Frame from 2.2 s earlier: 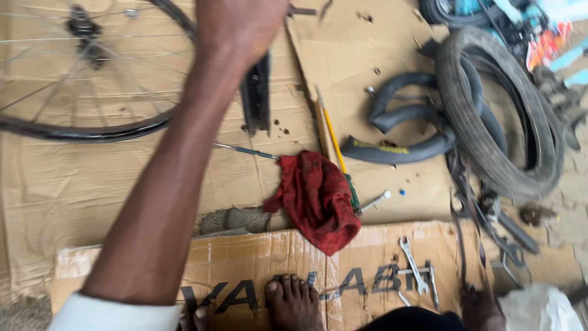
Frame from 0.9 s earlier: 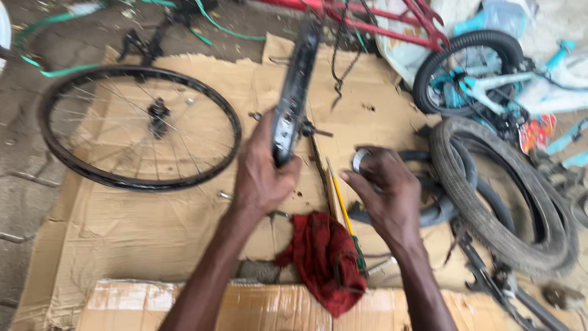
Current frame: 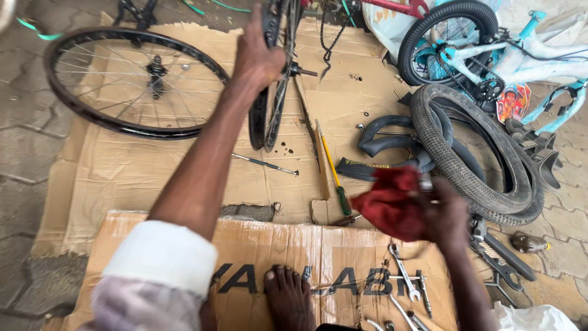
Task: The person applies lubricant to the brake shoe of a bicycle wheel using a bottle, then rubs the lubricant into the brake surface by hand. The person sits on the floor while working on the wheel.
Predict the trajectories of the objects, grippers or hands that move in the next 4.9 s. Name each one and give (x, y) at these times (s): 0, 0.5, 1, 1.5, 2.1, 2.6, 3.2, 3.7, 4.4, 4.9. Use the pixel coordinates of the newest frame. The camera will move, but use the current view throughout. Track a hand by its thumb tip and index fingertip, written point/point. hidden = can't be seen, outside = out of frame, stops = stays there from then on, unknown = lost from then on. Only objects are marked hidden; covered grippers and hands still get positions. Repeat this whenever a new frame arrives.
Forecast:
black spoked bicycle wheel without tire: (278, 66) (284, 73) (273, 59) (238, 38) (269, 60) (274, 61) (272, 45) (277, 46) (273, 46) (286, 46)
red rag: (390, 202) (519, 177) (243, 219) (249, 134) stops
small round silver spoke key: (425, 184) (373, 166) (317, 148) (259, 128) (300, 64) (302, 60) (288, 55) (295, 60) hidden hidden
left hand: (271, 66)/(252, 16) (280, 70)/(264, 17) (265, 70)/(252, 30) (232, 58)/(221, 10) (253, 47)/(252, 10) (269, 39)/(261, 27) (281, 52)/(267, 5) (286, 56)/(270, 13) (292, 57)/(274, 12) (308, 59)/(286, 10)
right hand: (412, 197)/(419, 189) (524, 126)/(522, 105) (249, 236)/(244, 224) (262, 145)/(260, 143) (293, 77)/(319, 52) (291, 71)/(320, 41) (286, 59)/(286, 39) (303, 47)/(290, 52) (295, 42)/(285, 42) (300, 48)/(298, 55)

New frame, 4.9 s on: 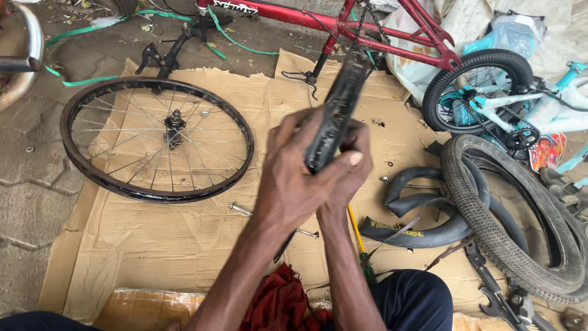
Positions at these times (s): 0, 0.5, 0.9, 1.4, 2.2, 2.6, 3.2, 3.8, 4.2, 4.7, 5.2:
black spoked bicycle wheel without tire: (324, 145) (327, 145) (326, 144) (323, 144) (332, 160) (327, 163) (317, 150) (311, 158) (317, 156) (316, 155) (322, 152)
left hand: (352, 161)/(327, 104) (361, 161)/(328, 104) (355, 159)/(328, 104) (353, 160)/(326, 105) (333, 196)/(320, 114) (331, 184)/(318, 102) (330, 179)/(303, 104) (327, 172)/(307, 98) (356, 161)/(314, 92) (350, 165)/(312, 95) (358, 160)/(320, 96)
right hand: (337, 135)/(334, 141) (339, 139)/(342, 150) (329, 145)/(327, 127) (328, 140)/(324, 137) (341, 123)/(339, 121) (322, 160)/(341, 131) (323, 128)/(312, 122) (309, 142)/(322, 141) (323, 160)/(318, 145) (330, 149)/(319, 144) (327, 145)/(334, 153)

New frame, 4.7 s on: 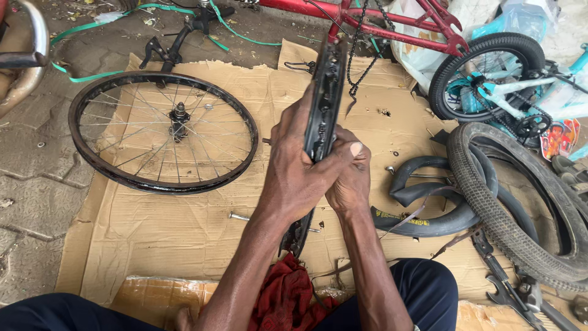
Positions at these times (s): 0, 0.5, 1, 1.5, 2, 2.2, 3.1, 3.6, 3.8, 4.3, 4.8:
black spoked bicycle wheel without tire: (320, 143) (326, 139) (327, 140) (336, 143) (331, 148) (323, 150) (322, 145) (317, 146) (330, 148) (325, 149) (323, 147)
left hand: (354, 152)/(314, 82) (361, 146)/(322, 82) (370, 149)/(322, 84) (333, 183)/(319, 109) (333, 194)/(309, 116) (324, 190)/(306, 111) (324, 188)/(306, 107) (316, 189)/(301, 107) (327, 191)/(316, 107) (323, 187)/(312, 112) (333, 187)/(311, 116)
right hand: (334, 136)/(323, 132) (330, 132)/(337, 140) (316, 144)/(332, 135) (339, 133)/(346, 108) (328, 135)/(321, 112) (329, 141)/(318, 123) (327, 131)/(321, 111) (331, 128)/(326, 125) (339, 123)/(332, 118) (331, 114)/(314, 107) (333, 112)/(312, 108)

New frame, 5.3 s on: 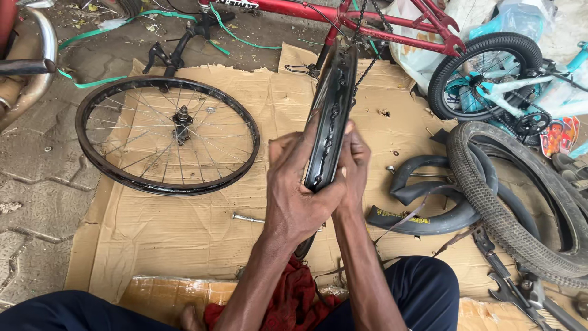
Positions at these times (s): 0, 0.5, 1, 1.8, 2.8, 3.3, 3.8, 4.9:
black spoked bicycle wheel without tire: (326, 147) (325, 148) (322, 148) (325, 144) (313, 136) (314, 138) (324, 139) (315, 144)
left hand: (333, 180)/(317, 112) (330, 182)/(319, 113) (331, 183)/(315, 111) (330, 180)/(316, 107) (332, 146)/(314, 83) (332, 152)/(318, 91) (328, 169)/(312, 94) (325, 161)/(311, 91)
right hand: (341, 122)/(325, 121) (332, 129)/(339, 127) (328, 128)/(313, 103) (335, 131)/(338, 131) (329, 121)/(322, 114) (335, 100)/(324, 101) (329, 96)/(323, 91) (333, 113)/(338, 108)

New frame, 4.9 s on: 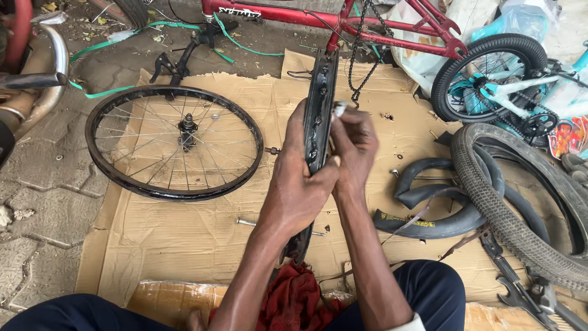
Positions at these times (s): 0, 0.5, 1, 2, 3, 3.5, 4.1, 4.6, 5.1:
black spoked bicycle wheel without tire: (314, 152) (319, 150) (319, 150) (319, 148) (320, 145) (329, 143) (331, 141) (329, 150) (324, 152)
left hand: (325, 169)/(310, 101) (334, 160)/(307, 97) (325, 174)/(315, 103) (331, 150)/(312, 89) (362, 149)/(318, 87) (375, 149)/(326, 94) (375, 150)/(321, 98) (337, 175)/(317, 106) (362, 154)/(321, 96)
right hand: (332, 121)/(338, 116) (312, 139)/(312, 117) (328, 128)/(322, 123) (327, 139)/(330, 132) (324, 138)/(334, 140) (336, 135)/(331, 125) (345, 131)/(345, 139) (331, 135)/(332, 129) (329, 146)/(336, 125)

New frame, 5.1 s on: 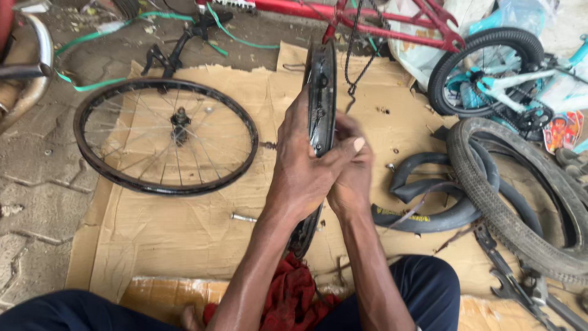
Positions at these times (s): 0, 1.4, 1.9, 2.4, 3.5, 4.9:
black spoked bicycle wheel without tire: (319, 143) (311, 138) (316, 126) (309, 131) (312, 125) (316, 134)
left hand: (357, 145)/(316, 85) (343, 144)/(313, 137) (340, 122)/(303, 120) (342, 130)/(321, 123) (341, 117)/(298, 106) (307, 87)/(324, 118)
right hand: (324, 137)/(331, 116) (303, 136)/(302, 105) (323, 113)/(324, 102) (319, 120)/(307, 107) (331, 112)/(326, 115) (322, 122)/(321, 97)

